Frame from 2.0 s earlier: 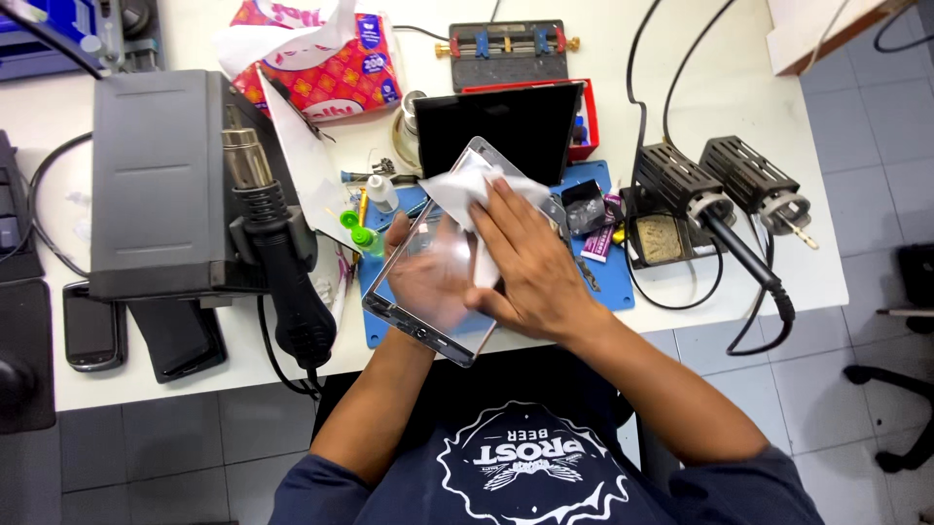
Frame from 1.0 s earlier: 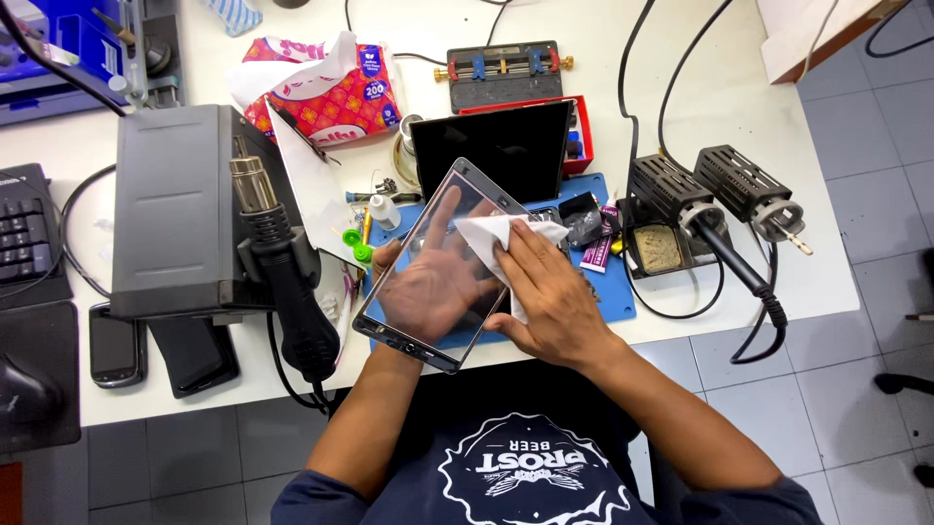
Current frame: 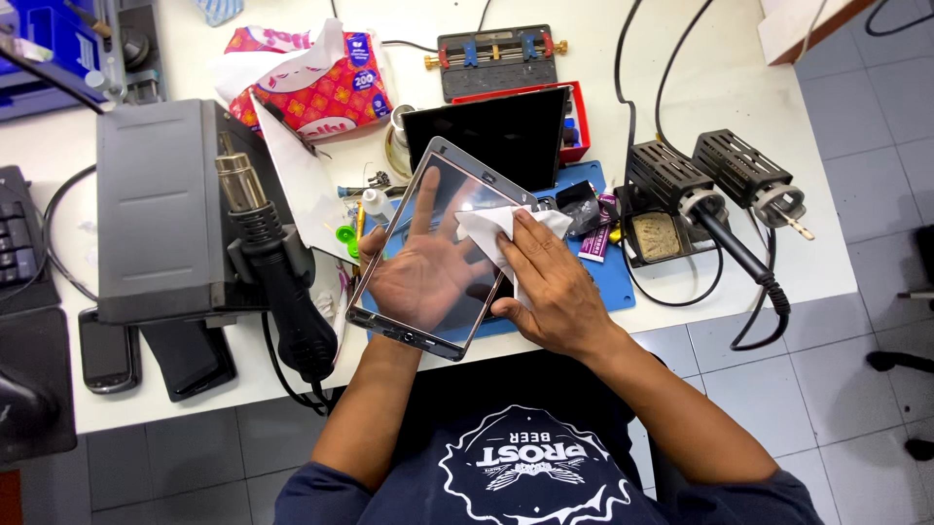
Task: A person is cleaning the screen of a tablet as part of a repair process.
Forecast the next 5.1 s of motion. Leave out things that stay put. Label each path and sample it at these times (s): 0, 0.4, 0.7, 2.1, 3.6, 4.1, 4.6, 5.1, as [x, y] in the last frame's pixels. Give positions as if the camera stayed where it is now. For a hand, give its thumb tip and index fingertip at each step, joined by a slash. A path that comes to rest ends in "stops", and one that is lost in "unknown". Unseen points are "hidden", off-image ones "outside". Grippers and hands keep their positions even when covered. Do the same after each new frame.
tablet front glass panel: [445, 249] [445, 253] [442, 253] [481, 255] [467, 244] stops
white cleaning tissue: [505, 236] [436, 269] [422, 273] [413, 268] [458, 280] [487, 242] [471, 263] [472, 237]
left hand: [379, 235]/[433, 167] [381, 244]/[442, 171] [368, 227]/[437, 175] [417, 208]/[488, 175] [397, 215]/[458, 166] [385, 221]/[452, 161] [393, 222]/[455, 165] [397, 224]/[458, 167]
right hand: [485, 314]/[500, 239] [437, 358]/[441, 266] [425, 395]/[405, 292] [424, 397]/[398, 285] [470, 399]/[451, 301] [483, 370]/[474, 259] [476, 387]/[462, 283] [468, 376]/[457, 261]

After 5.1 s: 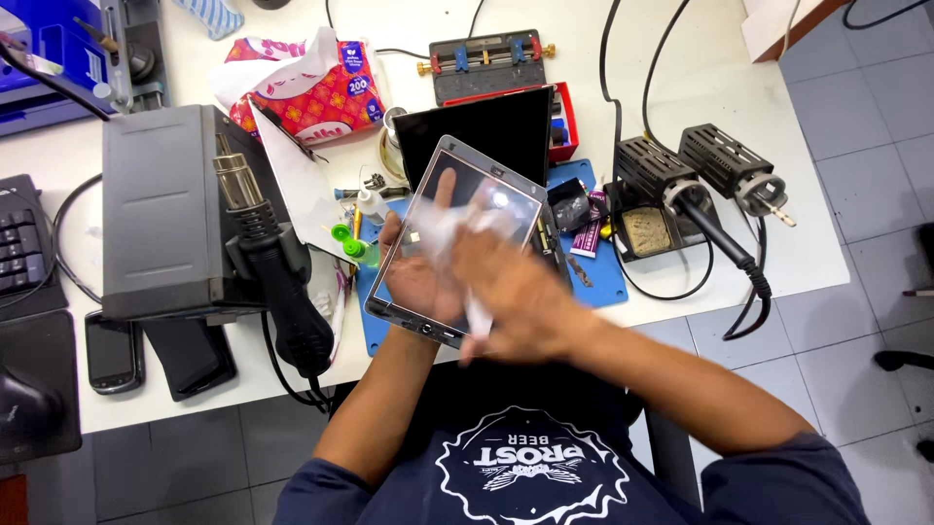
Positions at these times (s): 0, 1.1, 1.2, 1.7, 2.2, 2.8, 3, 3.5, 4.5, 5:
tablet front glass panel: [457, 244] [444, 251] [453, 258] [459, 273] [456, 256] [460, 259] [467, 256] [457, 247] [458, 242] [467, 244]
white cleaning tissue: [464, 233] [479, 212] [471, 202] [460, 193] [460, 195] [517, 244] [482, 201] [495, 191] [457, 218] [445, 231]
left hand: [392, 224]/[450, 167] [376, 230]/[428, 175] [389, 229]/[437, 193] [412, 234]/[463, 193] [406, 214]/[460, 181] [410, 209]/[477, 180] [420, 199]/[483, 185] [417, 190]/[497, 195] [402, 218]/[470, 174] [406, 216]/[473, 177]
right hand: [463, 369]/[450, 258] [465, 319]/[467, 219] [457, 311]/[459, 214] [456, 300]/[447, 203] [460, 302]/[450, 209] [511, 341]/[503, 254] [475, 317]/[470, 222] [492, 265]/[492, 211] [438, 335]/[450, 234] [433, 338]/[436, 240]

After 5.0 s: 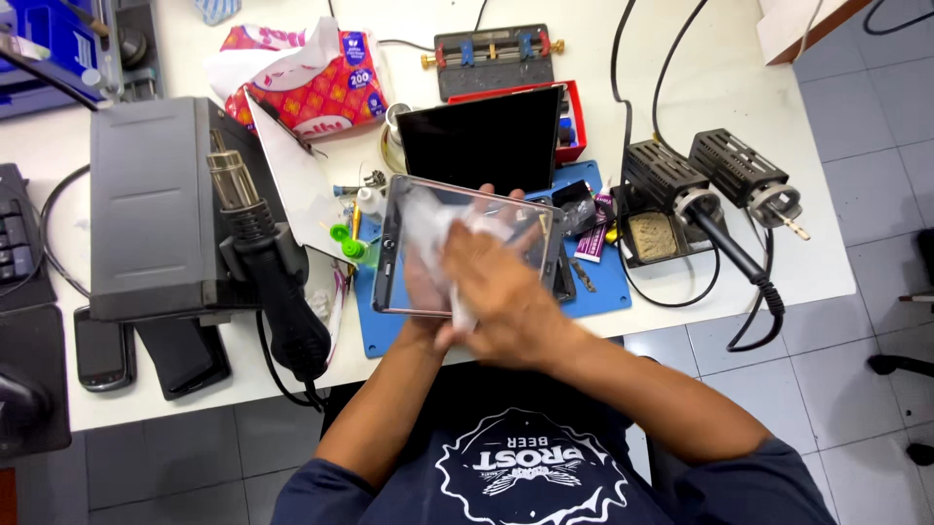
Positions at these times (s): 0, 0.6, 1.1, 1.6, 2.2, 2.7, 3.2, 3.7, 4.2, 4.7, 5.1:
tablet front glass panel: [467, 249] [469, 258] [470, 265] [464, 266] [472, 264] [445, 251] [438, 249] [456, 254] [457, 248] [453, 250] [448, 254]
white cleaning tissue: [445, 238] [430, 262] [454, 208] [417, 257] [432, 238] [423, 320] [518, 270] [547, 202] [512, 217] [484, 249] [472, 249]
right hand: [431, 348]/[436, 246] [423, 380]/[419, 272] [423, 313]/[448, 216] [404, 371]/[413, 267] [394, 357]/[422, 242] [450, 346]/[436, 335] [519, 269]/[533, 215] [588, 175]/[591, 178] [519, 225]/[532, 202] [483, 280]/[479, 273] [468, 277]/[452, 267]

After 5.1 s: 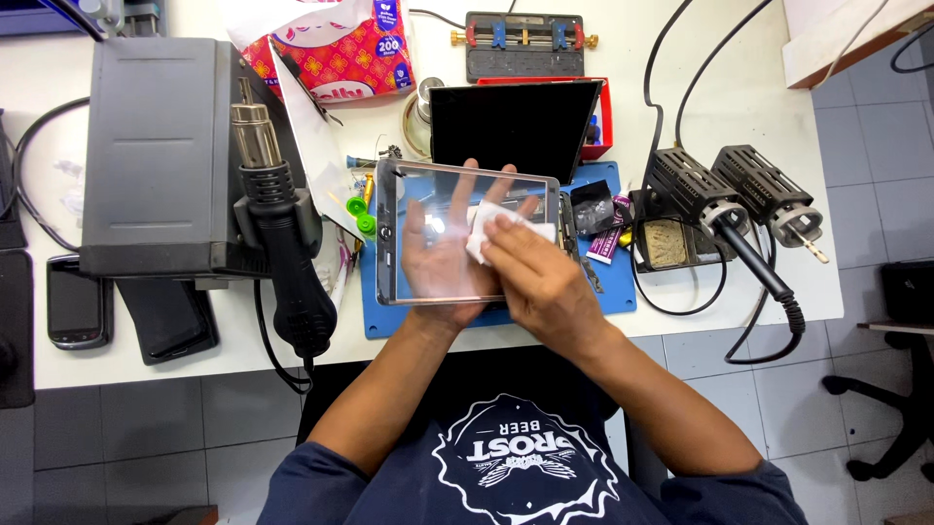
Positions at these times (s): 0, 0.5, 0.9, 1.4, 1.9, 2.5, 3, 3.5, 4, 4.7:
tablet front glass panel: [467, 235] [467, 244] [466, 244] [469, 243] [484, 249] [493, 245] [502, 268] [503, 275] [501, 276] [503, 267]
white cleaning tissue: [499, 232] [515, 204] [459, 225] [456, 224] [482, 205] [471, 239] [468, 253] [497, 211] [497, 211] [449, 288]
left hand: [406, 206]/[473, 160] [414, 212]/[469, 164] [424, 211]/[477, 160] [430, 221]/[467, 160] [440, 209]/[492, 177] [447, 214]/[486, 172] [454, 218]/[495, 193] [464, 226]/[492, 207] [472, 236]/[486, 200] [468, 274]/[482, 190]
right hand: [492, 260]/[477, 248] [512, 229]/[499, 214] [450, 261]/[434, 246] [449, 259]/[431, 245] [487, 233]/[471, 220] [462, 275]/[449, 264] [457, 287]/[444, 276] [485, 235]/[472, 222] [489, 233]/[476, 220] [435, 322]/[423, 310]

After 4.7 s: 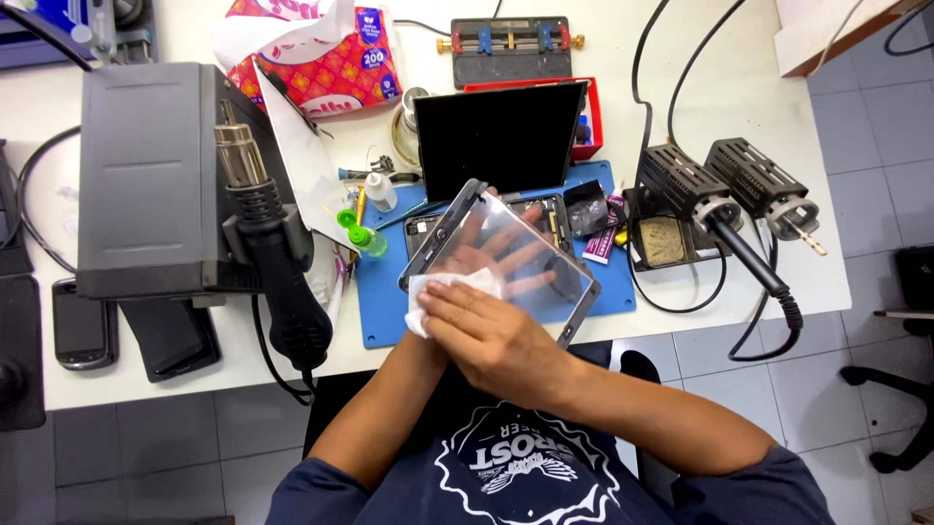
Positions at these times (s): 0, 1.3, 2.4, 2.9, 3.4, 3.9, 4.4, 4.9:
tablet front glass panel: [499, 271] [482, 253] [446, 232] [490, 198] [480, 170] [475, 193] [440, 215] [414, 204]
white cleaning tissue: [444, 296] [515, 202] [572, 282] [596, 226] [572, 205] [569, 226] [544, 254] [530, 261]
left hand: [464, 280]/[476, 195] [434, 213]/[481, 173] [351, 197]/[437, 146] [351, 205]/[384, 149] [404, 232]/[352, 191] [355, 272]/[365, 204] [342, 300]/[388, 144] [319, 279]/[384, 136]
right hand: [431, 331]/[419, 319] [511, 227]/[499, 214] [545, 287]/[559, 245] [631, 201]/[622, 195] [607, 146]/[593, 160] [574, 169]/[566, 181] [547, 199]/[536, 206] [537, 209]/[526, 219]

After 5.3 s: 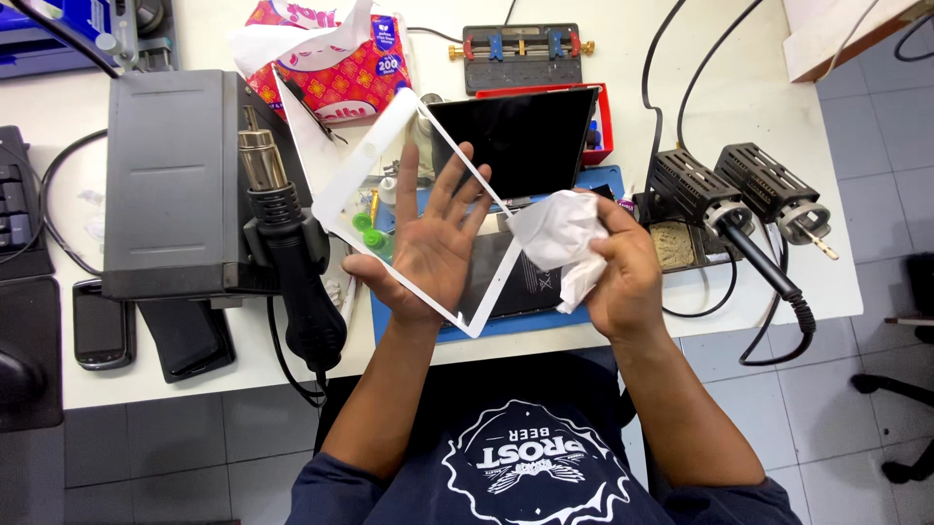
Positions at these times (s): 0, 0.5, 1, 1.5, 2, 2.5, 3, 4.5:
tablet front glass panel: [420, 213] [439, 228] [468, 246] [473, 249] [472, 248] [479, 253] [484, 254] [486, 264]
white cleaning tissue: [562, 242] [480, 227] [506, 206] [496, 216] [457, 274] [455, 233] [501, 180] [514, 203]
left hand: [347, 267]/[413, 147] [356, 247]/[451, 157] [378, 245]/[470, 180] [392, 245]/[481, 186] [385, 234]/[489, 178] [400, 228]/[501, 183] [403, 230]/[514, 185] [396, 279]/[526, 207]
right hand: [594, 243]/[574, 193] [475, 289]/[474, 251] [503, 247]/[488, 234] [489, 235]/[486, 228] [468, 287]/[457, 289] [449, 241]/[454, 244] [499, 164]/[501, 168] [506, 204]/[511, 202]

